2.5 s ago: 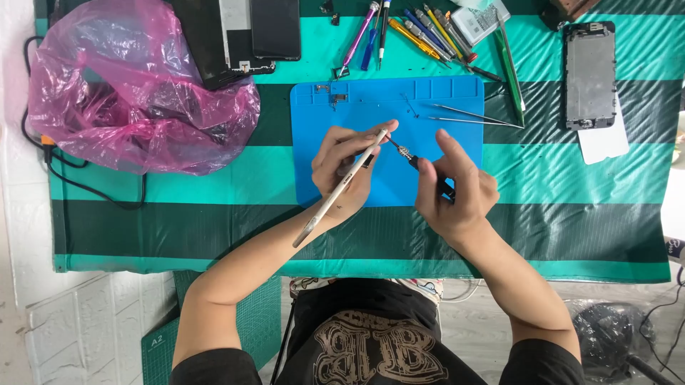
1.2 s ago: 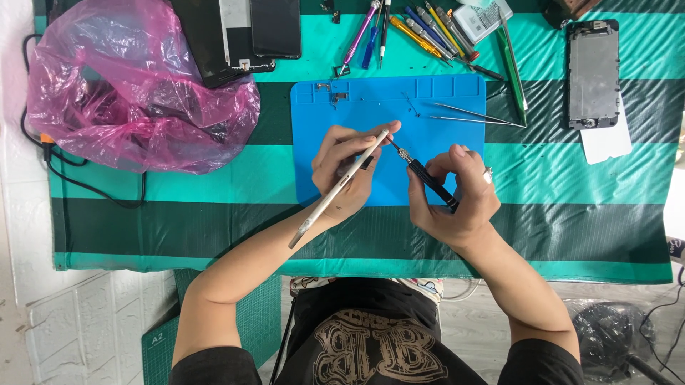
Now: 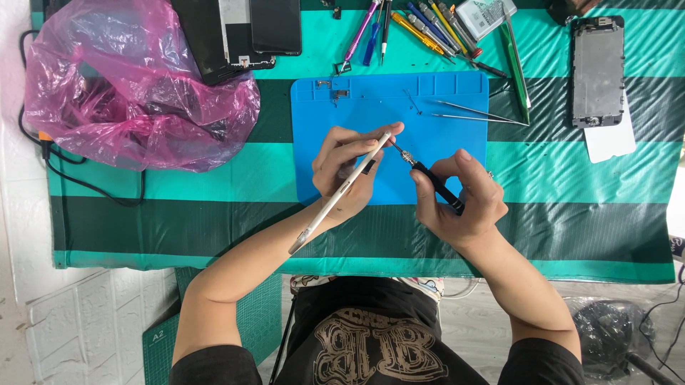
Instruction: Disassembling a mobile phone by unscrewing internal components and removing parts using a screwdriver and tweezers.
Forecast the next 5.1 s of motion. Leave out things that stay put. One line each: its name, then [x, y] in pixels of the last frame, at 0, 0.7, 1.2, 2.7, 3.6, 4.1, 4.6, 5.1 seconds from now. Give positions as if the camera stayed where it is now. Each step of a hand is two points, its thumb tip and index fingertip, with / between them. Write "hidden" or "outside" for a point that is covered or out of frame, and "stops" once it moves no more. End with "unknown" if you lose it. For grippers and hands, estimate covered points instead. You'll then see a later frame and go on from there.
gold phone housing: [340, 192] [341, 193] [314, 160] [297, 136] [337, 146] [313, 162] [320, 179] [321, 181]
black screwdriver with silver chuck: [429, 178] [428, 179] [441, 172] [405, 150] [411, 143] stops
slim black screwdriver: [487, 67] [487, 67] [487, 67] [487, 67] [499, 77] [420, 153] [417, 157] [418, 163]
left hand: [383, 149]/[381, 140] [382, 148]/[382, 139] [371, 141]/[373, 125] [352, 133]/[365, 131] [390, 149]/[379, 115] [381, 147]/[387, 122] [381, 153]/[380, 128] [378, 155]/[381, 133]
right hand: [417, 174]/[462, 152] [409, 171]/[456, 154] [423, 167]/[479, 144] [408, 140]/[408, 133] [498, 87]/[501, 85] [420, 154]/[417, 144] [423, 158]/[415, 150] [421, 160]/[416, 155]

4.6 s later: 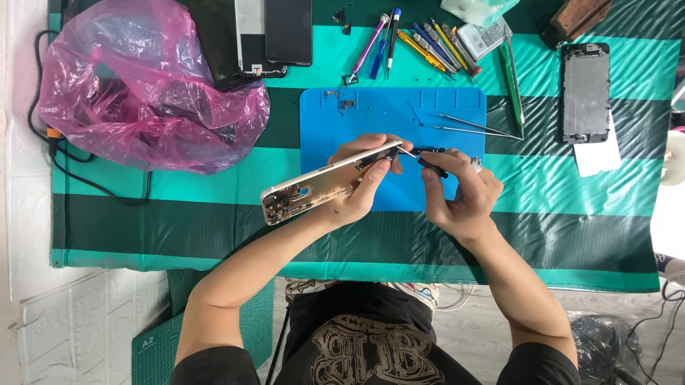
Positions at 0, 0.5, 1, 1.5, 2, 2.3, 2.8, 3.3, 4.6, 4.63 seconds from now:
gold phone housing: [330, 183] [331, 185] [331, 184] [332, 184] [341, 189] [342, 187] [345, 188] [353, 193] [368, 195] [367, 197]
slim black screwdriver: [425, 164] [425, 169] [426, 169] [427, 170] [430, 174] [429, 176] [430, 177] [431, 176] hidden hidden
left hand: [388, 161]/[388, 136] [386, 162]/[390, 140] [388, 163]/[392, 142] [384, 164]/[391, 141] [392, 160]/[395, 145] [389, 162]/[392, 145] [392, 164]/[397, 147] [394, 161]/[401, 144] stops

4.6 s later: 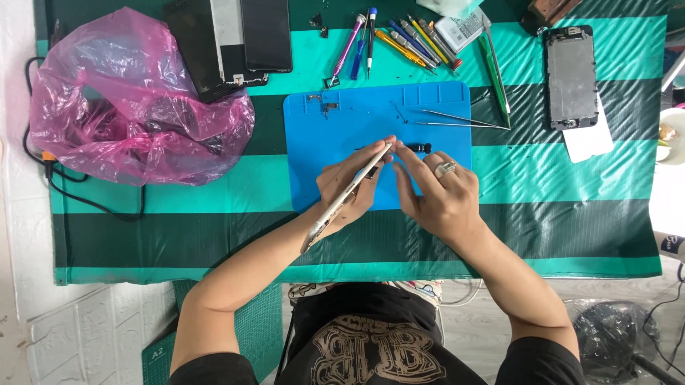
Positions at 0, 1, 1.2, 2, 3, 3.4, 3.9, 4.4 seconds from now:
gold phone housing: [347, 197] [345, 204] [342, 204] [293, 56] [399, 153] stops
black screwdriver with silver chuck: [406, 148] [406, 148] [406, 148] [406, 148] [468, 115] [419, 142] [389, 165] [501, 95]
slim black screwdriver: hidden [418, 185] [419, 186] [391, 136] hidden hidden hidden hidden
left hand: [377, 163]/[382, 141] [385, 172]/[387, 151] [383, 170]/[385, 151] [331, 113]/[285, 52] [376, 195]/[379, 142] [375, 140]/[386, 134] [381, 164]/[390, 166] [353, 126]/[354, 119]
right hand: [405, 163]/[396, 147] [410, 178]/[434, 157] [411, 181]/[427, 160] [388, 158]/[382, 136] [470, 114]/[465, 86] [431, 140]/[411, 127] [392, 164]/[374, 144] [505, 98]/[490, 76]

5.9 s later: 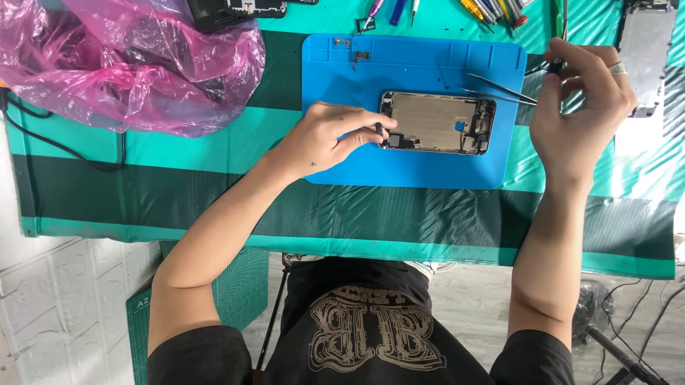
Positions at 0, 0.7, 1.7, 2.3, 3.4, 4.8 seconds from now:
black screwdriver with silver chuck: [557, 66] [551, 67] [390, 151] [389, 148] [380, 140] [378, 140]
left hand: [377, 140]/[392, 123] [384, 149]/[394, 137] [387, 148]/[383, 152] [384, 147]/[389, 151] stops
right hand: [553, 78]/[546, 47] [539, 76]/[542, 40] [405, 161]/[389, 141] [410, 171]/[393, 137] [406, 164]/[383, 133] [401, 165]/[380, 135]

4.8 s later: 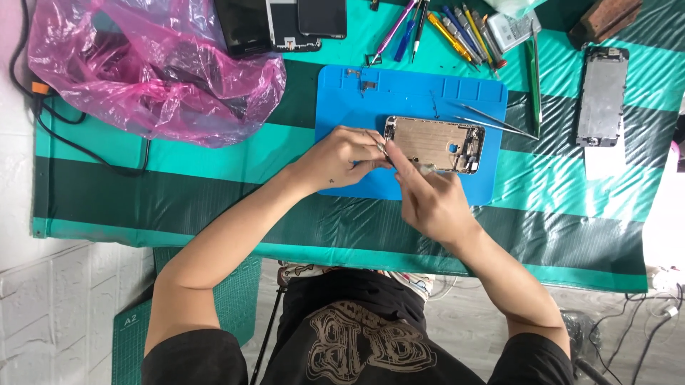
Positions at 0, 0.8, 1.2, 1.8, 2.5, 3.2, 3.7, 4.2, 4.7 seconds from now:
black screwdriver with silver chuck: [386, 152] [390, 151] [387, 154] [394, 155] [392, 152] [385, 146] [388, 145] [458, 140] [485, 116]
right hand: [406, 175]/[389, 147] [408, 176]/[391, 143] [406, 176]/[388, 148] [415, 183]/[399, 149] [412, 182]/[398, 148] [407, 179]/[389, 146] [406, 180]/[388, 147] [454, 156]/[455, 118] [486, 129]/[483, 94]

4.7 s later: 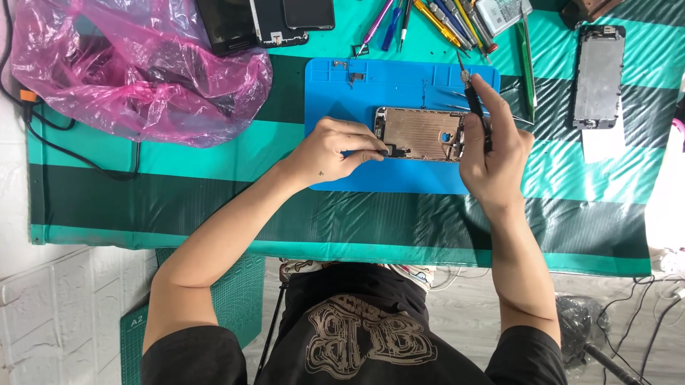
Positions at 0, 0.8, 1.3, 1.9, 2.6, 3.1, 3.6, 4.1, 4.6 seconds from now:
black screwdriver with silver chuck: [474, 102] [502, 101] [405, 142] [401, 141] hidden hidden hidden [390, 141] [412, 124]
small black phone component: hidden [371, 119] [367, 109] [365, 99] stops
left hand: [385, 154]/[386, 156] [375, 134]/[381, 128] [355, 112]/[358, 112] [353, 109]/[360, 105] [358, 123]/[378, 131] [357, 118]/[375, 131] [357, 117]/[375, 132] [357, 120]/[374, 132] [378, 129]/[383, 124]
right hand: [476, 115]/[471, 79] [489, 98]/[489, 95] [396, 146]/[411, 117] [395, 145]/[406, 119] [374, 156]/[377, 142] [373, 152]/[376, 146] [376, 147]/[376, 138] [386, 142]/[388, 126] [419, 124]/[444, 97]

